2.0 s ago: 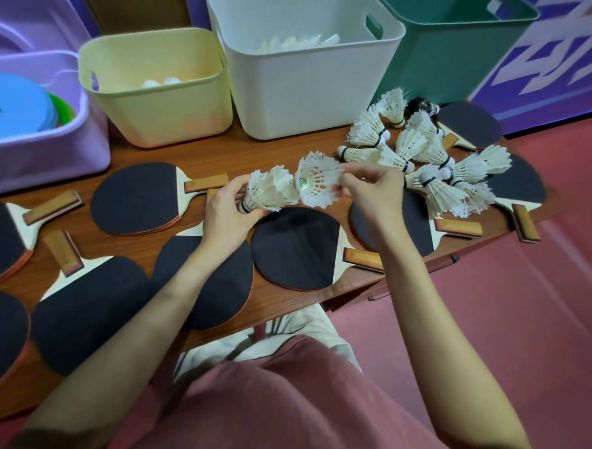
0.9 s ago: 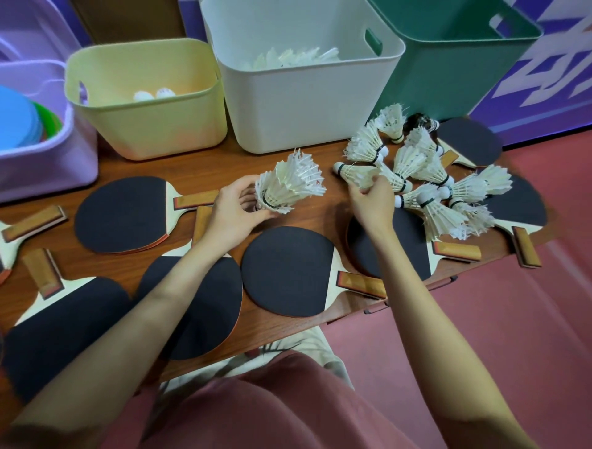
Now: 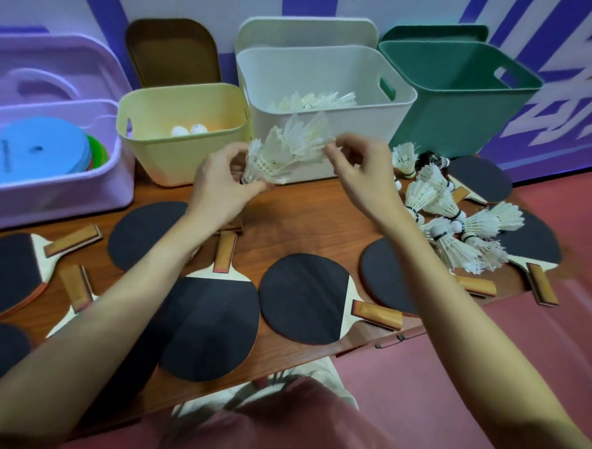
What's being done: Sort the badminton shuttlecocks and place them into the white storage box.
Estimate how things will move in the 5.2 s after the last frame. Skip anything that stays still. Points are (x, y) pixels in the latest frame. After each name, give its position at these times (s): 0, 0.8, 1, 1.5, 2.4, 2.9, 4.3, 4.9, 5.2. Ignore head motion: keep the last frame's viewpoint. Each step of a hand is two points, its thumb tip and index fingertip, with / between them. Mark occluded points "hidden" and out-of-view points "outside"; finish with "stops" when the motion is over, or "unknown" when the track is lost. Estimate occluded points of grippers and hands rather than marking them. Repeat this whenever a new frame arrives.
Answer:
stack of white shuttlecocks: (280, 153) (348, 63) (365, 73) (343, 106) hidden hidden hidden hidden hidden
white shuttlecock, base of a stack: (402, 213) (402, 213) (402, 213) (402, 213) (402, 213) (402, 213) (342, 238) (338, 224) (339, 219)
white shuttlecock: (455, 251) (455, 251) (455, 251) (455, 251) (455, 251) hidden (364, 228) (343, 215) hidden
left hand: (273, 183)/(262, 148) (335, 91)/(323, 71) (352, 98)/(350, 66) (329, 119)/(323, 109) (345, 85)/(346, 79) (395, 220)/(394, 179) (358, 269)/(349, 212) (352, 244)/(342, 214) (355, 238)/(343, 206)
right hand: (328, 144)/(326, 158) (385, 57)/(378, 61) (401, 58)/(397, 57) (372, 92)/(370, 86) (379, 100)/(381, 82) (449, 231)/(457, 216) (381, 250)/(374, 237) (423, 235)/(430, 208) (425, 233)/(450, 215)

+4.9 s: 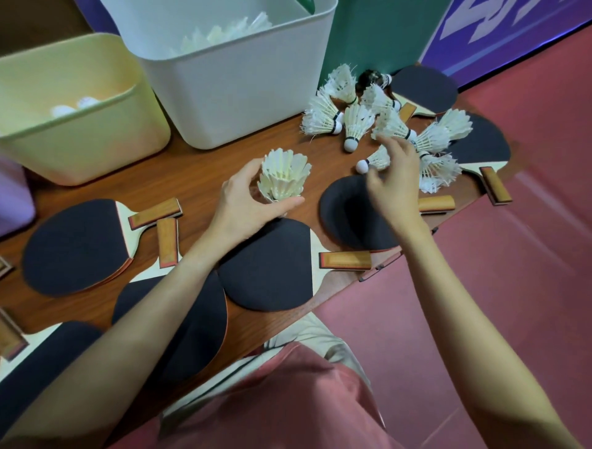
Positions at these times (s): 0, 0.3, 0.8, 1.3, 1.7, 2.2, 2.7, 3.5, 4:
white shuttlecock, base of a stack: (281, 181) (281, 174) (280, 171) (287, 172) (309, 166) (296, 159) (256, 167) outside (233, 28)
white shuttlecock: (376, 161) (387, 154) (378, 156) (303, 152) (326, 151) (311, 145) hidden hidden hidden
white shuttlecock: (438, 171) (438, 171) (438, 171) (438, 171) (433, 170) (434, 160) (309, 135) hidden hidden
left hand: (302, 199)/(284, 168) (303, 191)/(282, 158) (297, 192)/(278, 150) (302, 194)/(282, 153) (321, 189)/(299, 149) (307, 184)/(282, 143) (267, 193)/(242, 150) outside (231, 46)/(215, 47)
right hand: (375, 168)/(377, 137) (378, 165)/(400, 138) (397, 152)/(394, 158) (321, 163)/(316, 165) (413, 170)/(420, 153) (398, 176)/(409, 166) (331, 138)/(323, 127) outside (257, 13)/(250, 22)

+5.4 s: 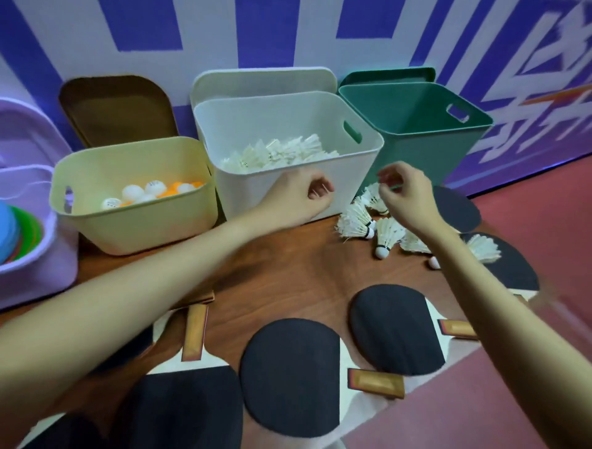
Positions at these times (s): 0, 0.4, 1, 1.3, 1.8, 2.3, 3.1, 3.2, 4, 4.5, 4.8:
white shuttlecock, base of a stack: (354, 226) (355, 227) (343, 234) (319, 239) (322, 246) (308, 236) (300, 239) (299, 241) (310, 236) (299, 234) (282, 244)
white shuttlecock: (388, 235) (388, 235) (379, 240) (378, 210) (333, 238) hidden hidden hidden hidden hidden hidden
white shuttlecock: (361, 213) (361, 213) (361, 213) (361, 213) (361, 213) (355, 215) (353, 227) (351, 217) (321, 225) hidden hidden
white shuttlecock: (374, 197) (374, 197) (374, 197) (374, 197) (374, 197) (374, 197) hidden hidden (374, 225) (370, 211) (350, 211)
left hand: (328, 195)/(331, 193) (355, 233)/(339, 219) (350, 234)/(341, 231) (336, 252)/(316, 224) (337, 264)/(313, 216) (318, 257)/(295, 218) (313, 263)/(297, 231) (312, 265)/(296, 232) (316, 264)/(303, 233) (305, 263)/(292, 231) (288, 277)/(273, 243)
right hand: (386, 186)/(378, 177) (395, 232)/(396, 208) (396, 234)/(390, 235) (395, 218)/(391, 218) (349, 253)/(342, 251) (360, 223)/(353, 210) (369, 216)/(365, 217) (373, 213)/(369, 212) (373, 231)/(366, 221) (381, 235)/(382, 230) (364, 221)/(359, 226)

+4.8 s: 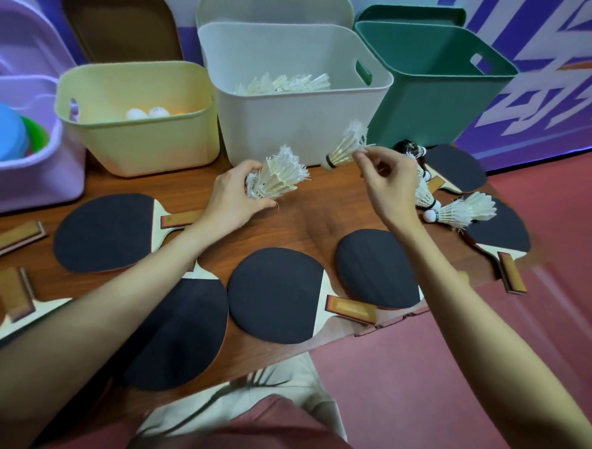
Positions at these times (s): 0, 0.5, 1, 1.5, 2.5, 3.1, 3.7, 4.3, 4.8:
white shuttlecock, base of a stack: (277, 176) (265, 163) (334, 43) (334, 60) (330, 92) hidden hidden hidden hidden
white shuttlecock: (347, 146) (292, 141) hidden hidden hidden hidden hidden hidden hidden
nested white shuttlecocks: (462, 211) (462, 211) (462, 211) (462, 211) (462, 211) (462, 211) (434, 216) (389, 203) (339, 178)
left hand: (278, 204)/(267, 171) (267, 197)/(257, 156) (317, 76)/(312, 26) (325, 85)/(323, 60) (319, 101)/(316, 102) (363, 145)/(369, 143) (383, 218)/(389, 207) (378, 212)/(387, 187) (347, 197)/(339, 170)
right hand: (356, 151)/(351, 156) (315, 141)/(302, 154) (385, 31)/(366, 62) (367, 41)/(357, 52) (341, 70)/(353, 94) (430, 187)/(441, 167) (464, 215)/(469, 209) (414, 200)/(415, 202) (375, 178)/(373, 173)

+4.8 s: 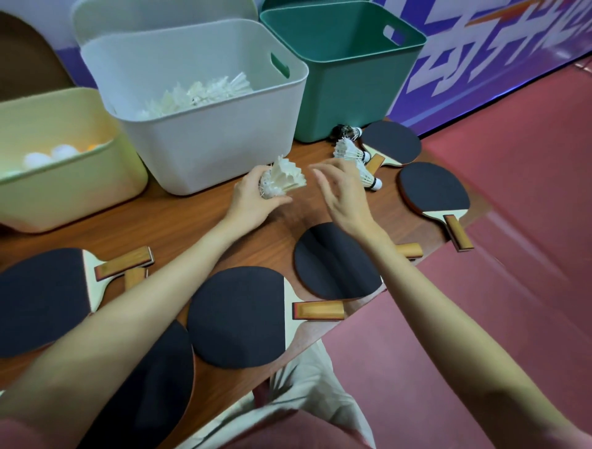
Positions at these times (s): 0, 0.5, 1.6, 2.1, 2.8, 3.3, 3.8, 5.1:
nested white shuttlecocks: (281, 178) (256, 182) (224, 192) (253, 184) (259, 195) (293, 166) (280, 158) (197, 73)
white shuttlecock: (367, 177) (339, 174) (232, 177) hidden hidden hidden hidden hidden
white shuttlecock: (349, 150) (349, 150) (349, 150) (343, 151) (289, 168) (312, 150) hidden hidden
black shuttlecock: (345, 133) (345, 133) (345, 133) (345, 133) (345, 133) (346, 135) (343, 134) (238, 61)
left hand: (291, 198)/(276, 172) (269, 208)/(249, 179) (235, 226)/(217, 197) (263, 211)/(250, 187) (266, 223)/(251, 194) (294, 198)/(279, 166) (281, 190)/(264, 158) (195, 98)/(167, 67)
right hand: (312, 175)/(310, 169) (350, 181)/(348, 182) (336, 184)/(330, 174) (360, 175)/(353, 171) (304, 170)/(307, 172) (352, 159)/(345, 147) (355, 146)/(353, 142) (243, 58)/(241, 42)

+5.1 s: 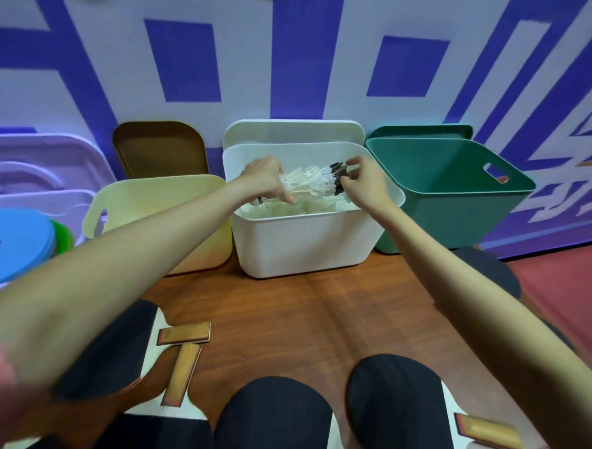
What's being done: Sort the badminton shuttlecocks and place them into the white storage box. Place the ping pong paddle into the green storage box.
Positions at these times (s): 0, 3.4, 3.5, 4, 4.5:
nested white shuttlecocks: (303, 183) (284, 196) stops
black shuttlecock: (339, 177) (327, 182) stops
black ping pong paddle: (116, 350) (230, 293) (254, 299) (381, 253) (432, 227)
black ping pong paddle: hidden (35, 350) (96, 332) (226, 267) (322, 239)
left hand: (296, 204)/(281, 174) (118, 368)/(123, 378) (164, 369)/(168, 391) (227, 360)/(215, 374) (305, 339)/(295, 355)
right hand: (346, 179)/(347, 166) (298, 310)/(303, 304) (325, 323)/(329, 317) (432, 321)/(430, 334) (481, 298)/(476, 292)

